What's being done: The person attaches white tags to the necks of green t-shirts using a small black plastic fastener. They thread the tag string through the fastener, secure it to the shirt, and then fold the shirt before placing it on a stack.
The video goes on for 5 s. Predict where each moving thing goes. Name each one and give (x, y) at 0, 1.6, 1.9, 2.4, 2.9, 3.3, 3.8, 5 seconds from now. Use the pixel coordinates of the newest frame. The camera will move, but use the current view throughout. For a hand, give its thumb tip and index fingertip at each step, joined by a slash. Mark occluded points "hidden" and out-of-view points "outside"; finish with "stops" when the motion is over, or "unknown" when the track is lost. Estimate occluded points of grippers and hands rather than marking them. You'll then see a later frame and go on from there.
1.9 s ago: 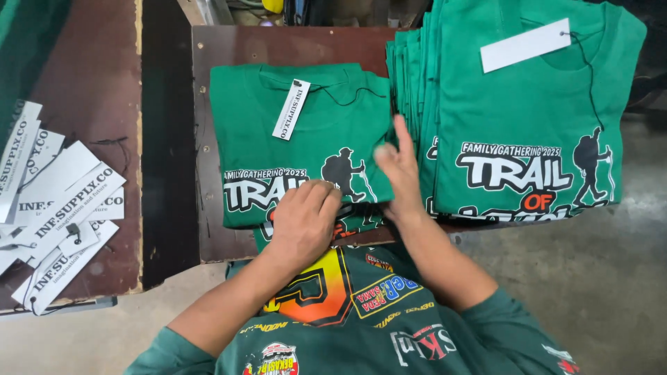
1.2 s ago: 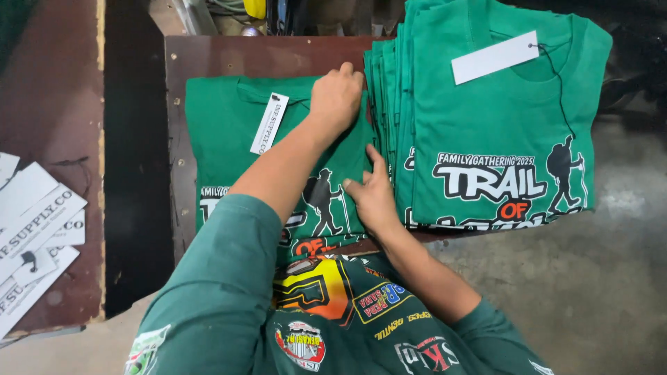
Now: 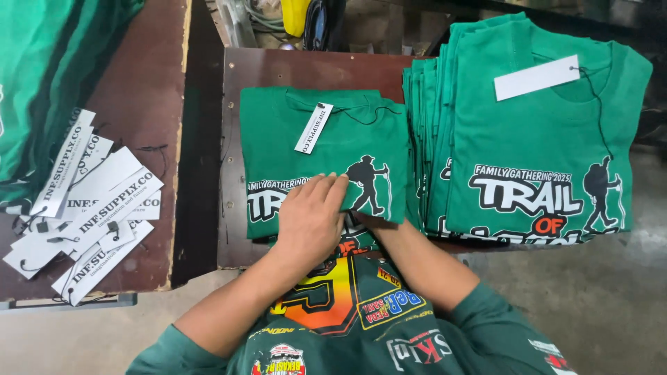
green printed t-shirt: (325, 158) (562, 112) (526, 137) (531, 141) (534, 146) (526, 137) stops
green printed t-shirt: (354, 237) (354, 237) (354, 237) (354, 237) (354, 237) (354, 237) (354, 237) (296, 107)
left hand: (341, 200)/(346, 176) outside/(666, 188) (578, 237)/(590, 210) (503, 46)/(490, 42) (571, 110)/(558, 41) (458, 98)/(451, 44) (336, 218)/(324, 177) (286, 116)/(291, 114)
right hand: (383, 151)/(359, 138) outside (624, 98)/(642, 65) (632, 104)/(654, 71) (607, 100)/(636, 58) (601, 103)/(643, 68) (353, 206)/(353, 177) (370, 113)/(356, 101)

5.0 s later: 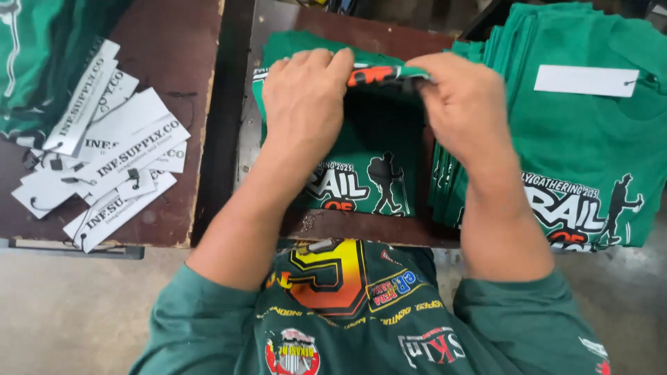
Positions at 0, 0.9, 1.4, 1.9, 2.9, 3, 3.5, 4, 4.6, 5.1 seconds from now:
green printed t-shirt: (349, 73) (345, 136) (341, 136) (347, 133) stops
white hang tag with black string: (81, 101) (81, 101) (81, 101) (81, 101) (106, 136) (101, 131) (161, 107) (353, 151) (374, 138) (377, 159)
left hand: (330, 83)/(337, 81) (337, 178)/(318, 140) (337, 177)/(318, 135) (334, 178)/(317, 134) (314, 187)/(309, 170) (300, 197)/(297, 172) (128, 117)/(134, 87) (339, 114)/(346, 111) (340, 117)/(347, 117) (343, 128)/(344, 142)
right hand: (420, 92)/(408, 76) (340, 113)/(349, 90) (349, 60)/(357, 54) (316, 52)/(321, 29) (90, 146)/(71, 135) (104, 148)/(81, 128) (144, 106)/(122, 100) (353, 132)/(353, 117) (370, 130)/(370, 115) (352, 130)/(349, 125)

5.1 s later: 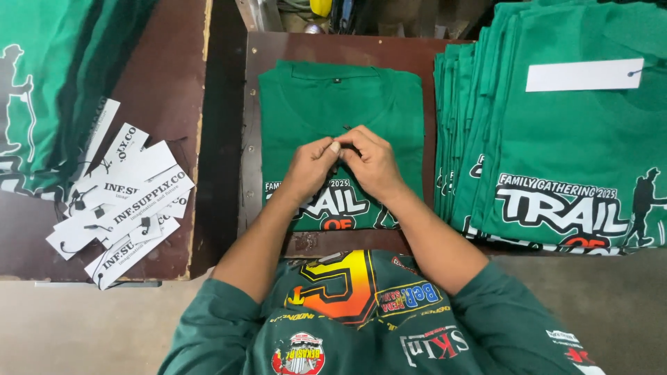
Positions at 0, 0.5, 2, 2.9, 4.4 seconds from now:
white hang tag with black string: (373, 171) (378, 191) (355, 173) stops
left hand: (336, 144)/(338, 157) (341, 151)/(339, 158) (316, 113)/(315, 116) (318, 77)/(314, 78) (328, 78)/(326, 78)
right hand: (340, 148)/(336, 144) (344, 139)/(342, 138) (348, 108)/(344, 103) (345, 84)/(347, 78) (347, 74)/(349, 76)

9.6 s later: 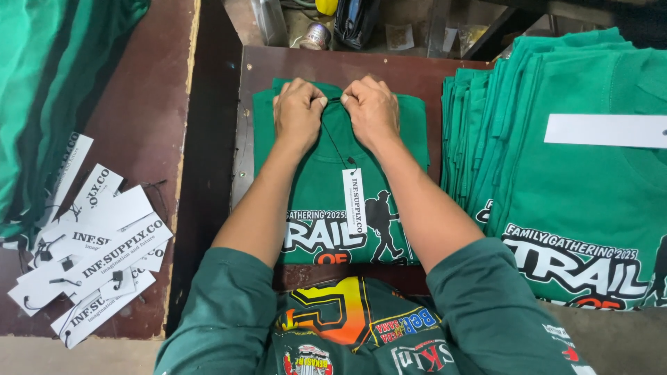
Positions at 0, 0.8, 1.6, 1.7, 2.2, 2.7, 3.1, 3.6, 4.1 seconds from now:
right hand: (343, 98)/(346, 102) (345, 99)/(346, 103) (348, 96)/(352, 102) (348, 97)/(352, 102) (346, 97)/(350, 103) (355, 89)/(356, 94) (357, 87)/(359, 94) (345, 100)/(350, 101) (348, 102)/(353, 102)

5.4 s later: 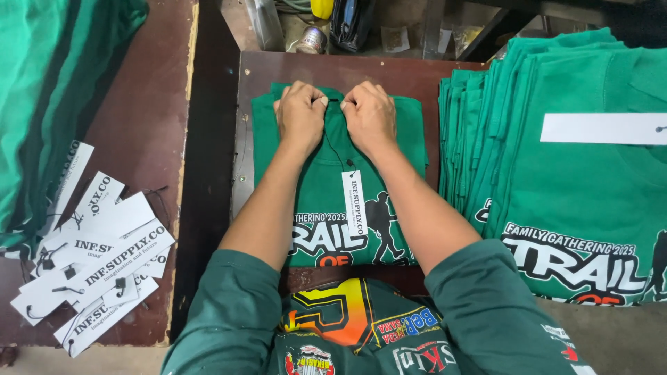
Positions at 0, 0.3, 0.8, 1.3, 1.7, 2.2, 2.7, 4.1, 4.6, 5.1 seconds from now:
white hang tag with black string: (354, 203) (354, 203) (354, 204) (354, 203) (354, 194) (338, 135) stops
left hand: (326, 101)/(321, 104) (326, 101)/(321, 104) (332, 105)/(328, 105) (335, 104)/(329, 104) (318, 93)/(322, 88) (316, 93)/(323, 83) (329, 94)/(330, 90) (358, 191)/(342, 154) (359, 206)/(345, 169) (359, 207)/(345, 169)
right hand: (343, 105)/(349, 108) (343, 105)/(349, 108) (343, 106)/(347, 107) (341, 102)/(344, 103) (381, 85)/(379, 88) (472, 93)/(475, 93) (381, 235)/(387, 213) (375, 181)/(375, 166) (360, 137)/(366, 137) (402, 149)/(403, 145)

